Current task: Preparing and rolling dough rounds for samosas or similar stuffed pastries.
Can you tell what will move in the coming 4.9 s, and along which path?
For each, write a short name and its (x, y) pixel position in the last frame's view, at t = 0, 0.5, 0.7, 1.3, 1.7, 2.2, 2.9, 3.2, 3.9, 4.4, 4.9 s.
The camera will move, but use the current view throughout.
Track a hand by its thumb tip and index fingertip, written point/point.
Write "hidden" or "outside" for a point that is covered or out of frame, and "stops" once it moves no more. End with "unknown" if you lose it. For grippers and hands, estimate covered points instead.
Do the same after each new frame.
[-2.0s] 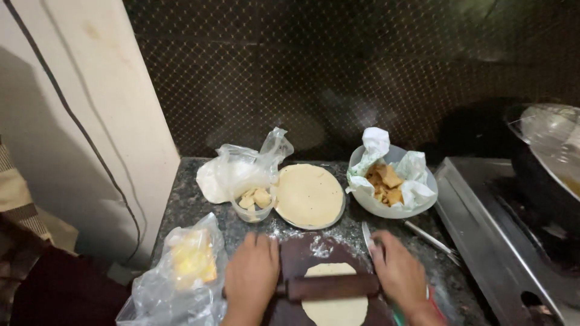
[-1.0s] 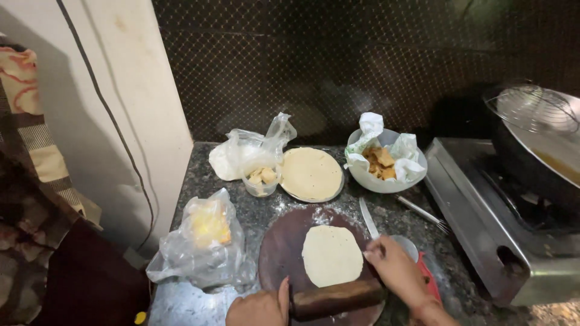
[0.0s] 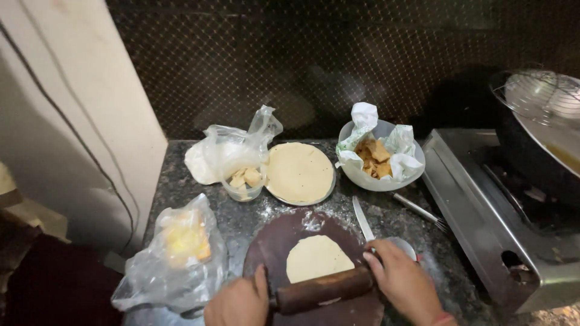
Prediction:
dark wooden rolling pin: (324, 291) (314, 249) (316, 279) outside outside (313, 261) (332, 304) outside outside (316, 239) (322, 290)
left hand: (263, 272)/(248, 293) (263, 213)/(253, 220) (262, 250)/(249, 258) (278, 319)/outside (289, 318)/outside (255, 238)/(248, 244) (282, 297)/(268, 319) (291, 322)/outside (294, 312)/outside (270, 203)/(258, 203) (266, 270)/(256, 270)
right hand: (367, 257)/(370, 250) (356, 216)/(360, 209) (366, 256)/(367, 256) (325, 246)/(330, 237) (355, 244)/(353, 234) (351, 221)/(354, 217) (365, 260)/(373, 255) (324, 243)/(329, 228) (378, 276)/(378, 262) (353, 205)/(358, 203) (365, 255)/(371, 252)

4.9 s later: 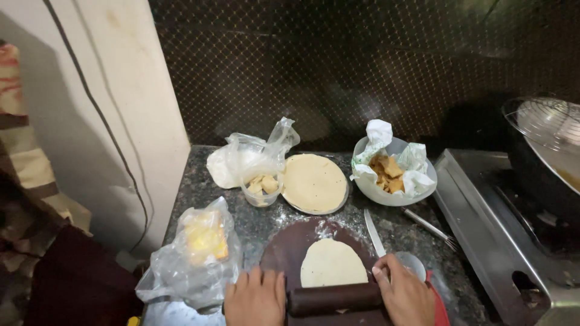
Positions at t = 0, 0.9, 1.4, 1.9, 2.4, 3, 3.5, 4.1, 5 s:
dark wooden rolling pin: (333, 299) outside (335, 308) (315, 233) (318, 239) (323, 267) (334, 292) (324, 296) (328, 294)
small flattened dough round: (333, 269) (358, 269) (324, 263) (319, 247) (321, 252) (326, 253) (348, 239) (324, 254) (335, 237)
left hand: (281, 275)/(271, 274) (298, 299)/(279, 319) (282, 280)/(262, 296) (275, 193)/(265, 203) (286, 209)/(266, 228) (291, 244)/(270, 259) (300, 255)/(280, 274) (292, 259)/(274, 281) (288, 259)/(273, 282)
right hand: (376, 268)/(383, 266) (372, 242)/(361, 237) (374, 277)/(366, 269) (355, 205)/(354, 199) (356, 212)/(360, 207) (319, 241)/(326, 250) (352, 226)/(350, 219) (329, 264)/(323, 242) (339, 224)/(334, 216)

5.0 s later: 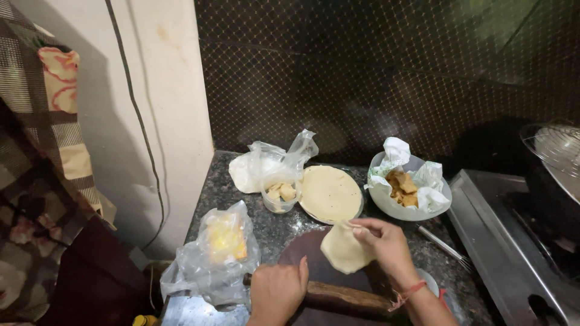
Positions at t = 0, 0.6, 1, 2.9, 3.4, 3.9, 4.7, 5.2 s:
dark wooden rolling pin: (344, 298) (338, 298) (336, 295) hidden hidden hidden (327, 265) (334, 269)
plastic bag of white flour: (266, 166) (266, 166) (266, 166) (259, 164) (256, 165) stops
left hand: (307, 261)/(291, 283) (306, 262)/(291, 283) (306, 260)/(292, 283) (288, 271)/(290, 279) unknown
right hand: (356, 232)/(351, 225) (353, 287)/(336, 259) (347, 290)/(333, 252) (265, 165)/(265, 159) (262, 173)/(262, 168) (262, 174)/(263, 171) (269, 154)/(269, 151) (263, 150)/(263, 150)

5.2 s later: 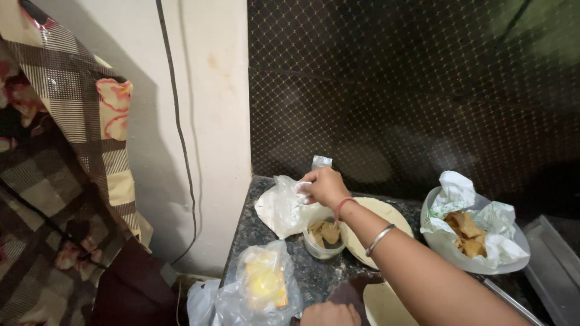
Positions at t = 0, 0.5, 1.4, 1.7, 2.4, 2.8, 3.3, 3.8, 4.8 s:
small flattened dough round: (388, 307) (388, 307) (385, 301) (378, 293) (380, 304) (389, 292) (381, 303) (396, 290) (402, 324)
left hand: (351, 311)/(337, 322) (353, 315)/outside outside outside outside outside outside stops
right hand: (300, 189)/(299, 187) (387, 276)/(380, 270) (422, 314)/(413, 299) (410, 311)/(420, 282) (419, 320)/(415, 294) outside/(426, 315) (416, 315)/(410, 286) (442, 315)/(430, 303) outside

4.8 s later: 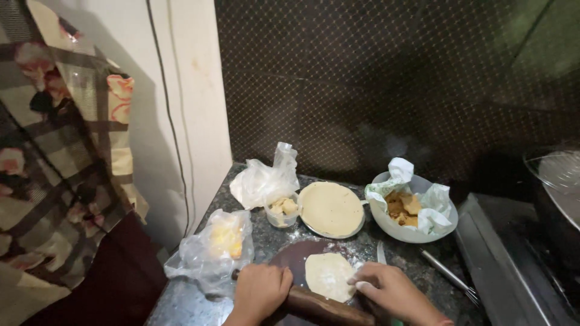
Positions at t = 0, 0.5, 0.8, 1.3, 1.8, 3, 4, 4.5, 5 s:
dark wooden rolling pin: (329, 309) (329, 290) (327, 260) (326, 258) (324, 255) (326, 303) outside (333, 309) (325, 285)
small flattened dough round: (330, 276) (330, 286) (330, 286) (330, 286) (330, 286) (330, 286) (331, 291) (315, 260) (326, 277)
left hand: (290, 269)/(276, 284) (293, 295)/(280, 267) (304, 273)/(287, 237) (306, 278)/(289, 234) (302, 270)/(286, 230) (287, 282)/(274, 257) (298, 320)/outside outside (283, 248)/(272, 253)
right hand: (364, 290)/(352, 281) (382, 311)/(385, 287) (369, 275)/(372, 256) (368, 273)/(371, 255) (368, 269)/(370, 260) (369, 277)/(377, 272) (333, 274)/(340, 259) (342, 272)/(336, 266) (368, 270)/(367, 259)

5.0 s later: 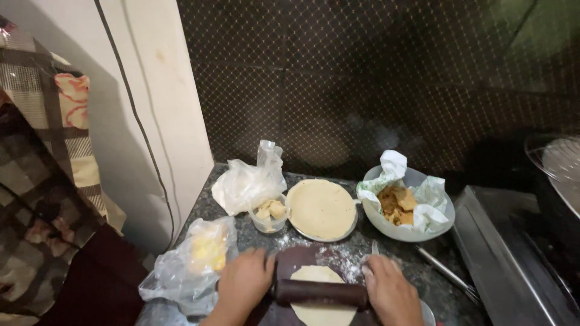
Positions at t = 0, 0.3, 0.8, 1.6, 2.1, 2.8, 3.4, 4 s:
dark wooden rolling pin: (321, 293) (318, 265) (316, 319) outside stops
small flattened dough round: (322, 299) (322, 299) (322, 299) (316, 297) (314, 293) stops
left hand: (272, 257)/(261, 262) (282, 229)/(272, 229) (265, 299)/(254, 296) (279, 314)/outside stops
right hand: (366, 272)/(364, 261) (361, 243)/(363, 233) (365, 297)/(371, 284) (318, 268)/(319, 259) (307, 275)/(301, 253) (306, 270)/(301, 254) (303, 276)/(300, 255) (316, 272)/(306, 253)

